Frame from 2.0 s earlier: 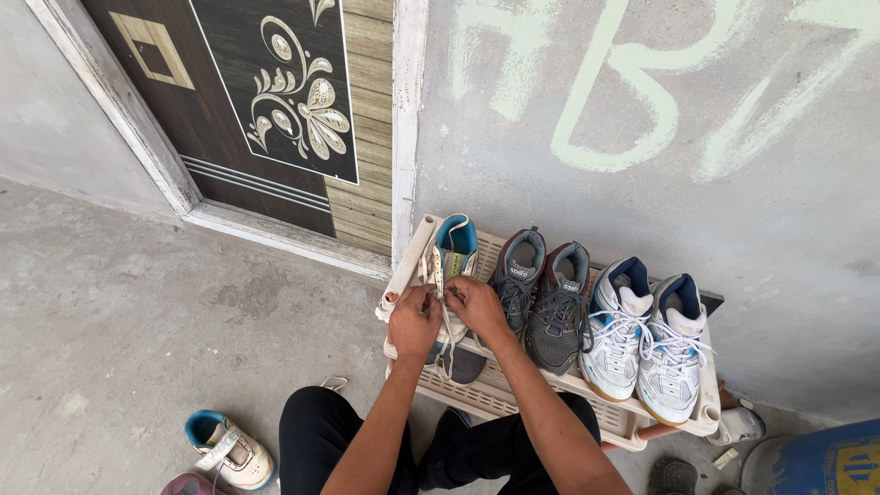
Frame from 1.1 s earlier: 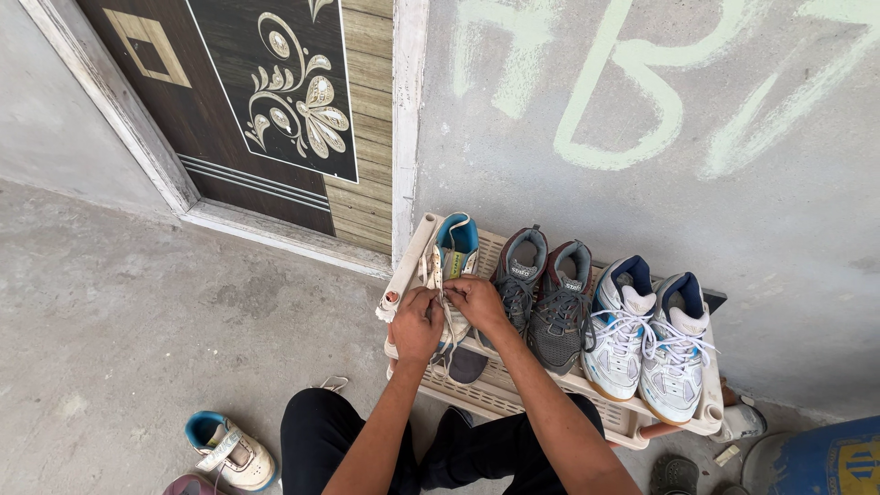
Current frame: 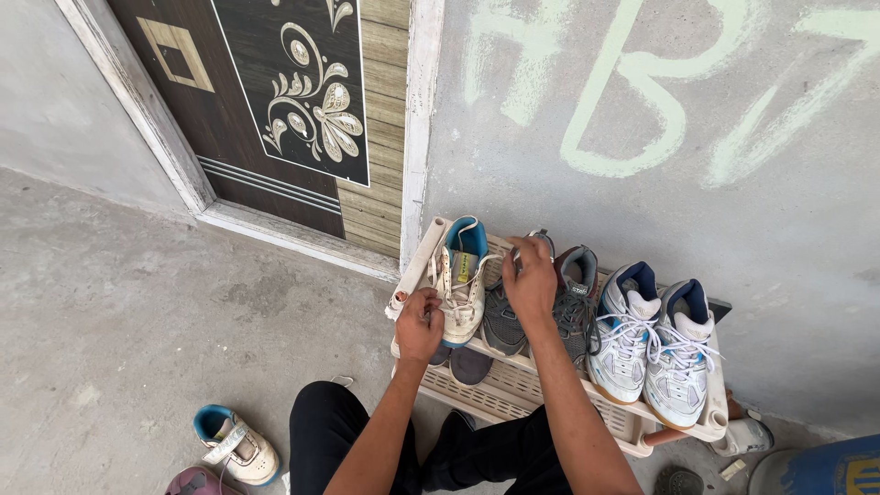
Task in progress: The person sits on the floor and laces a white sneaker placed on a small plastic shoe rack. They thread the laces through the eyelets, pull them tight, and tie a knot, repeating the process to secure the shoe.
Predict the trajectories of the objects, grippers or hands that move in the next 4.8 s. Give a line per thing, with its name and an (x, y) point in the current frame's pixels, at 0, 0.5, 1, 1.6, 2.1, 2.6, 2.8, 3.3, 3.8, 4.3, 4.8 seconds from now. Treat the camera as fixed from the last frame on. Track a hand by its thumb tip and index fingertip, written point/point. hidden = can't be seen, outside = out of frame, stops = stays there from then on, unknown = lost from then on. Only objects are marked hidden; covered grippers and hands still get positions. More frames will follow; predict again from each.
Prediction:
white shoelace: (478, 268) (461, 278) (492, 255) (509, 253) (452, 299) (456, 284) (458, 280) (480, 261) (472, 218) (466, 263) (458, 266)
right hand: (506, 256)/(512, 241) (459, 289)/(455, 285) (546, 218)/(546, 217) (586, 215)/(588, 210) (457, 308)/(455, 299) (467, 289)/(461, 277) (465, 278)/(462, 275) (515, 226)/(509, 226) (488, 152)/(485, 141) (481, 242)/(487, 247) (470, 264)/(456, 245)

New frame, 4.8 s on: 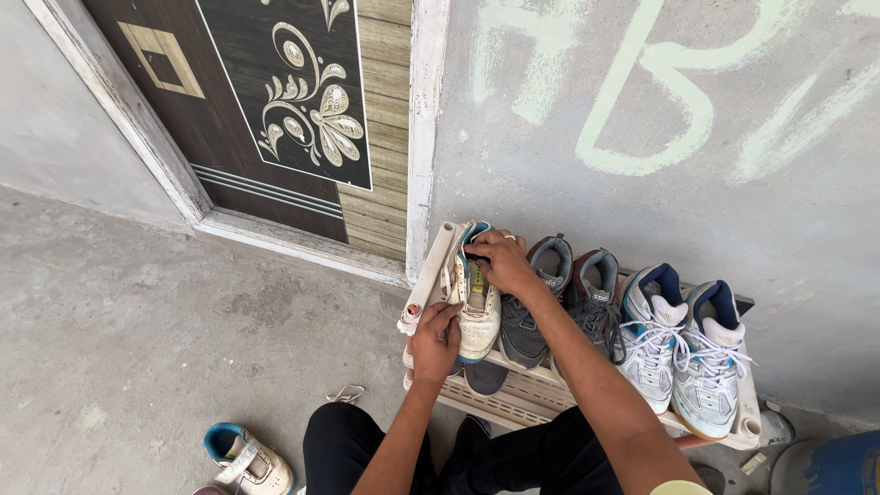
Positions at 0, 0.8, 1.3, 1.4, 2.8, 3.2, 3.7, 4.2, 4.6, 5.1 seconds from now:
white shoelace: (469, 271) (479, 295) (505, 276) (507, 276) (591, 294) (641, 304) (535, 387) (492, 323) (488, 320) (489, 315)
left hand: (454, 320)/(459, 304) (454, 319)/(457, 301) (454, 317)/(459, 299) (455, 317)/(460, 299) (492, 310)/(490, 305) (488, 302)/(482, 298) (488, 308)/(483, 303) (480, 310)/(480, 296) (478, 312)/(481, 298) (474, 306)/(487, 299)
right hand: (482, 268)/(466, 249) (499, 292)/(501, 284) (544, 254)/(537, 271) (548, 254)/(542, 270) (730, 290)/(704, 287) outside/(865, 328) (635, 337)/(629, 320) (502, 313)/(504, 308) (493, 312)/(498, 307) (496, 312)/(496, 307)

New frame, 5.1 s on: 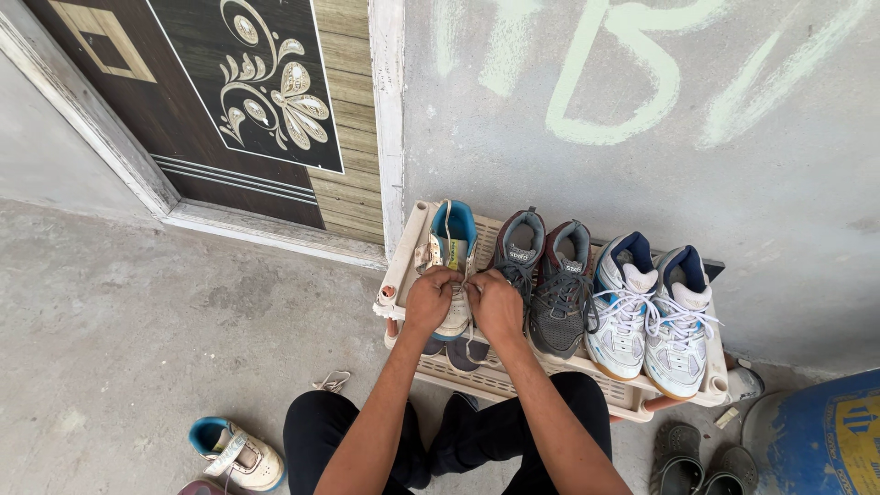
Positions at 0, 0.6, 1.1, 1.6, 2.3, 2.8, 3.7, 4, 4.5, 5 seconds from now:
white shoelace: (465, 292) (469, 297) (463, 285) (471, 301) (465, 288) (467, 286) (460, 270) (455, 259) (456, 265) (458, 270)
left hand: (449, 283)/(462, 275) (457, 280)/(461, 275) (452, 272)/(455, 269) (455, 271)/(457, 269) (448, 267)/(453, 255) (444, 258)/(450, 256) (454, 268)/(456, 261) (448, 246)/(449, 245) (448, 264)/(454, 250) (454, 263)/(455, 260)
right hand: (471, 288)/(471, 283) (472, 289)/(477, 279) (457, 307)/(470, 278) (447, 336)/(440, 315) (452, 332)/(443, 315) (452, 331)/(443, 315) (462, 314)/(442, 333) (455, 311)/(442, 333) (458, 319)/(447, 341) (457, 318)/(448, 342)

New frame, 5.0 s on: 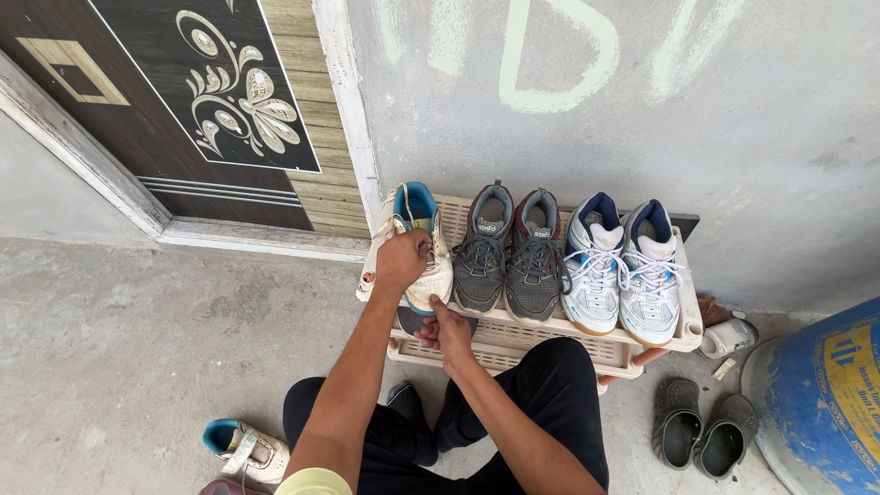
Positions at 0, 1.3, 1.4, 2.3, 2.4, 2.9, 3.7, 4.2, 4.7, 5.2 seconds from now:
white shoelace: (429, 250) (424, 247) (424, 247) (417, 243) (417, 240) (414, 231) (417, 221) (417, 222) (410, 236) (408, 231)
left hand: (425, 244)/(426, 241) (434, 280)/(409, 255) (436, 288)/(404, 263) (444, 302)/(402, 267) stops
right hand: (433, 296)/(429, 320) (435, 313)/(446, 315) (444, 277)/(446, 266) (422, 250)/(428, 247) (420, 250)/(425, 247) (417, 233)/(422, 235) (422, 215)/(426, 212) (427, 217)/(428, 204) (421, 253)/(414, 242) (417, 242)/(418, 221)

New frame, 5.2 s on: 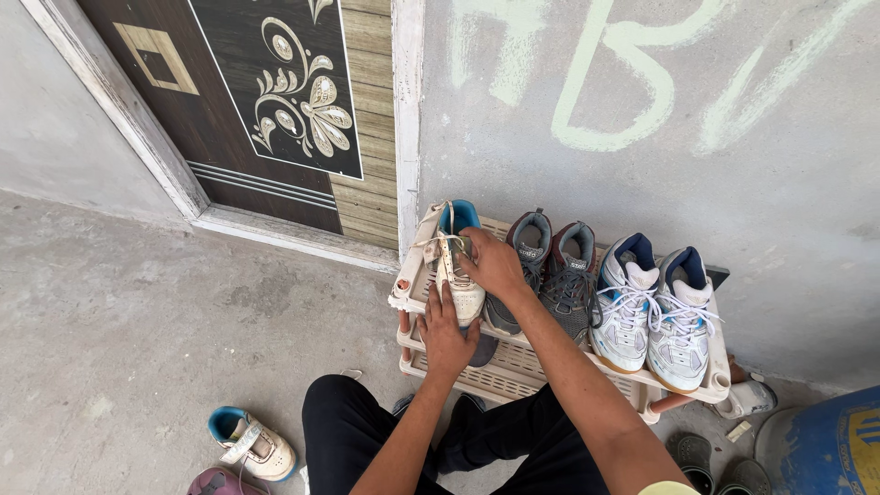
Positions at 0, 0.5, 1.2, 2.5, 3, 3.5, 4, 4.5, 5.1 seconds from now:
white shoelace: (452, 247) (458, 239) (468, 203) (464, 256) (459, 252) (480, 249) (495, 260) (513, 262) (549, 269)
left hand: (478, 322)/(443, 282) (480, 322)/(444, 281) (482, 323)/(447, 283) (481, 325)/(446, 285) (482, 323)/(446, 282) (486, 322)/(449, 283) (488, 328)/(450, 289) (474, 304)/(467, 281) (468, 274)/(466, 271)
right hand: (460, 259)/(464, 240) (446, 205)/(446, 208) (468, 132)/(457, 120) (465, 249)/(461, 240) (456, 236)/(455, 232) (515, 235)/(512, 238) (524, 248)/(526, 244) (573, 245)/(563, 246) (683, 250)/(676, 246)

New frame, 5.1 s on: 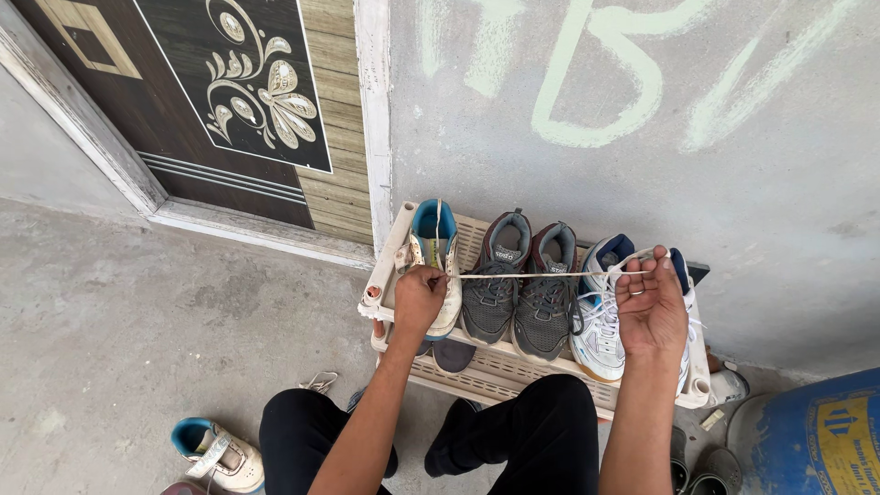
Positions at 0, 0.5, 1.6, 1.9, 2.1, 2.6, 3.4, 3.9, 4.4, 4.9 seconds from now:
white shoelace: (529, 275) (603, 279) (459, 304) (457, 306) (454, 302) (450, 292) (454, 286) stops
left hand: (445, 278)/(442, 275) (444, 277)/(440, 274) (438, 295)/(438, 289) (437, 294)/(436, 287) (437, 290)/(435, 284) (423, 285)/(428, 270) (437, 281)/(441, 258) stops
right hand: (667, 259)/(660, 254) (820, 273)/(816, 256) (460, 310)/(461, 305) (447, 316)/(449, 310) (449, 311)/(450, 304) (471, 302)/(470, 297) (466, 295)/(467, 288) (457, 285)/(460, 281) (455, 286)/(453, 280) (447, 290)/(458, 278)

